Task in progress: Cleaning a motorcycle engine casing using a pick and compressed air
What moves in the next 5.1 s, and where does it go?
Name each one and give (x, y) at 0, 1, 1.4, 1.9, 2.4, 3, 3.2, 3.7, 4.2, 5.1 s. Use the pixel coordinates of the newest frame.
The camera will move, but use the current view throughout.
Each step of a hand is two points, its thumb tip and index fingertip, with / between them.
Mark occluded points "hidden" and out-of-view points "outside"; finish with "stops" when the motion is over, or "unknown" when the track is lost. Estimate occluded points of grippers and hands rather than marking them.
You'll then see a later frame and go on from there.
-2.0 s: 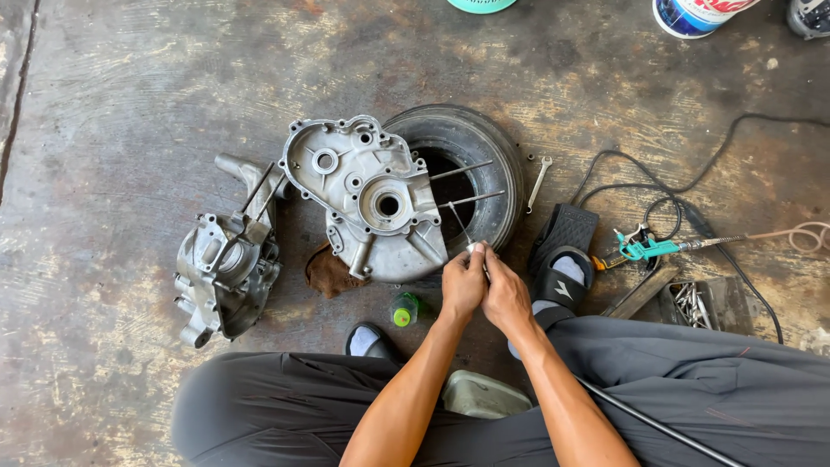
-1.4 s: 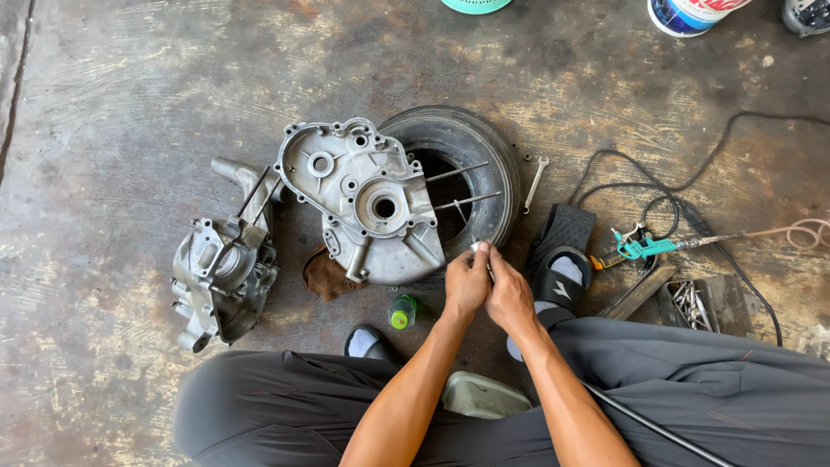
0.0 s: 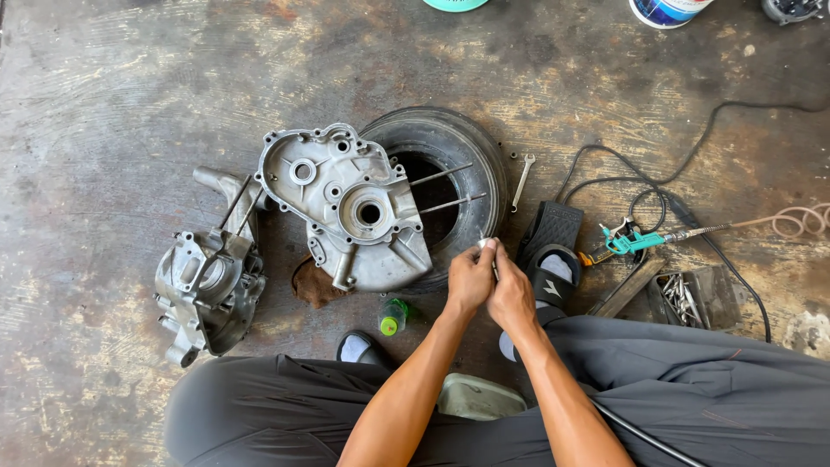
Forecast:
silver pick-tipped handpiece on a black hose: (489, 253) (486, 253) (506, 245) (509, 237) (507, 237) (491, 249) (493, 249) (488, 248) stops
left hand: (494, 243)/(497, 260) (491, 244)/(493, 259) (492, 238)/(479, 255) (428, 201)/(430, 205) (431, 202)/(432, 202) (477, 232)/(467, 251) (505, 247)/(497, 263) (489, 246)/(500, 264) stops
right hand: (492, 275)/(495, 242) (487, 273)/(490, 241) (499, 253)/(504, 226) (503, 244)/(510, 220) (501, 244)/(510, 222) (487, 256)/(492, 229) (485, 259)/(490, 234) (489, 265)/(491, 234) (489, 269)/(491, 234) (487, 271)/(490, 236)

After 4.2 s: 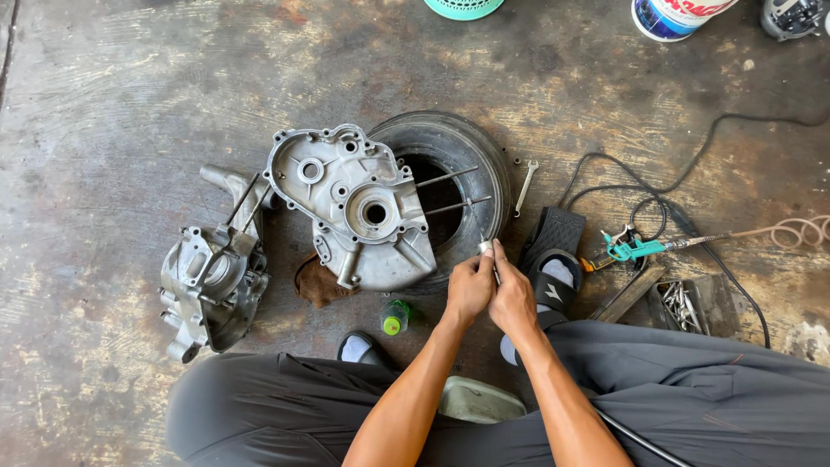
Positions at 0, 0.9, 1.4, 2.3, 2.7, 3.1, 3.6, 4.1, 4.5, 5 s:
silver pick-tipped handpiece on a black hose: (489, 256) (487, 256) (485, 256) (480, 258) (474, 259) (471, 260) (467, 259) (469, 258) (467, 260) (486, 258)
left hand: (492, 252)/(502, 271) (489, 254)/(499, 272) (487, 255)/(496, 273) (480, 255)/(489, 272) (473, 257)/(484, 274) (472, 257)/(483, 274) (468, 257)/(480, 273) (469, 255)/(482, 276) (467, 259)/(479, 278) (486, 257)/(497, 276)
right hand: (490, 275)/(493, 241) (489, 277)/(492, 242) (488, 278)/(490, 242) (484, 280)/(484, 243) (478, 281)/(478, 244) (476, 281)/(476, 245) (473, 281)/(471, 244) (478, 280)/(475, 243) (474, 284)/(472, 246) (494, 282)/(492, 246)

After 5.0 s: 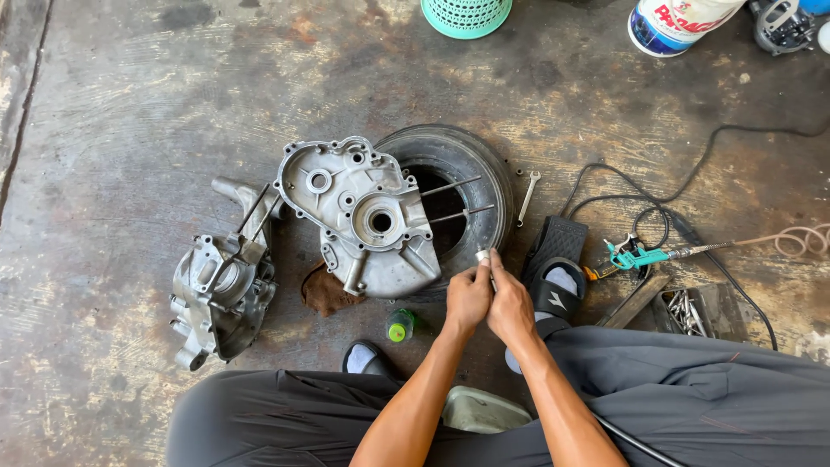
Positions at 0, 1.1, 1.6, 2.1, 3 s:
silver pick-tipped handpiece on a black hose: (486, 263) (495, 262) (486, 263) (479, 264) (515, 257)
left hand: (486, 262)/(497, 281) (497, 260)/(506, 278) (487, 260)/(498, 279) (481, 261)/(492, 279) (467, 231)/(449, 251)
right hand: (494, 287)/(492, 251) (497, 285)/(500, 248) (493, 287)/(492, 251) (489, 287)/(484, 250) (510, 268)/(523, 242)

